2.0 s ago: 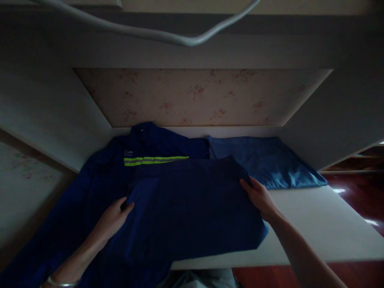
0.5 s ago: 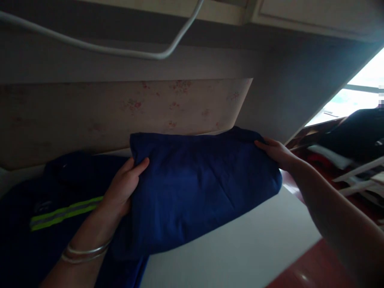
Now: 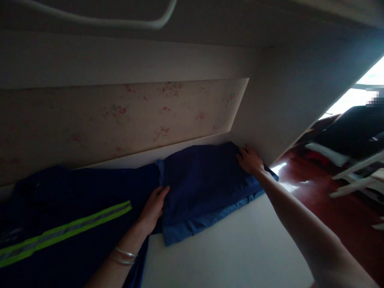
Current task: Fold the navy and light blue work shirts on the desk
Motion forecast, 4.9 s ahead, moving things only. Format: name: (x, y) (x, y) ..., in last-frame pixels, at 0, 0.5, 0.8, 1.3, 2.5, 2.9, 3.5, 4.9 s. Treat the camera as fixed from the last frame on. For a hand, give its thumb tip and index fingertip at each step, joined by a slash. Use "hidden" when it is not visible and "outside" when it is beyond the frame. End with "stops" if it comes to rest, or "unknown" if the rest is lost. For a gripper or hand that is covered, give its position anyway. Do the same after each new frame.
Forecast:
folded dark navy shirt: (207, 180) (208, 191) (232, 188) stops
navy shirt with reflective stripe: (66, 248) (66, 248) (66, 248) outside outside outside (121, 281) (113, 271)
left hand: (169, 188)/(167, 188) (172, 219)/(171, 214) outside outside unknown
right hand: (238, 155)/(239, 147) (240, 179)/(238, 171) (193, 256)/(190, 241) (130, 244)/(133, 231) (151, 184)/(164, 157) (198, 189)/(207, 175) (177, 191)/(178, 181) (96, 176)/(110, 167)

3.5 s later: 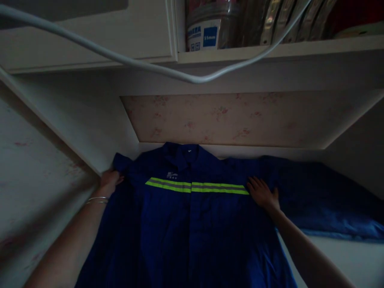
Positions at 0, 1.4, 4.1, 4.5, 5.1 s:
navy shirt with reflective stripe: (191, 228) (187, 218) (195, 231) (208, 231) (205, 229)
right hand: (250, 185)/(249, 179) (199, 150)/(202, 148) (287, 157)/(291, 153) (294, 160)/(298, 155) (231, 175)/(230, 169)

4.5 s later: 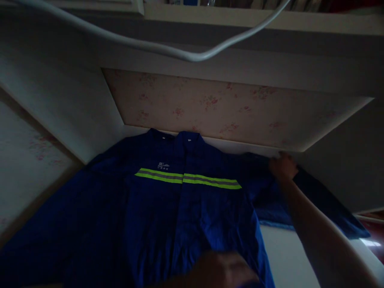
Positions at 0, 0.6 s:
left hand: (229, 256)/(234, 245) (111, 158)/(114, 155)
right hand: (273, 157)/(278, 153) (213, 166)/(213, 160)

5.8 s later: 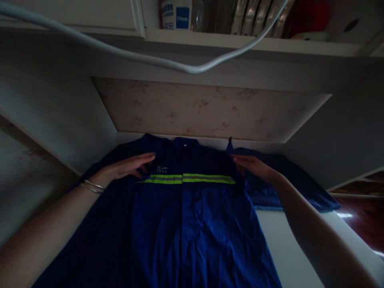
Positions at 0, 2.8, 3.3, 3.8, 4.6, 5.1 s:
navy shirt with reflective stripe: (189, 220) (186, 235) (190, 232) (195, 228) (200, 210) (202, 206)
right hand: (235, 158)/(232, 157) outside unknown

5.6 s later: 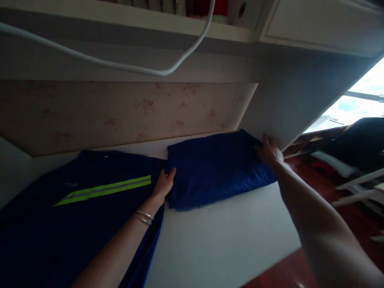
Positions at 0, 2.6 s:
navy shirt with reflective stripe: (216, 168) (245, 164)
navy shirt with reflective stripe: (90, 224) (142, 254)
left hand: (175, 167)/(171, 167) (105, 235)/(111, 217)
right hand: (256, 146)/(265, 133) (204, 163)/(208, 162)

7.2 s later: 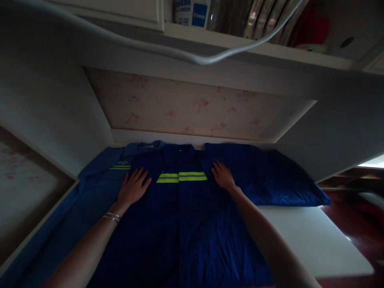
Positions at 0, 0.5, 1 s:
left hand: (150, 179)/(147, 172) outside unknown
right hand: (213, 169)/(214, 163) (270, 284)/(263, 287) outside

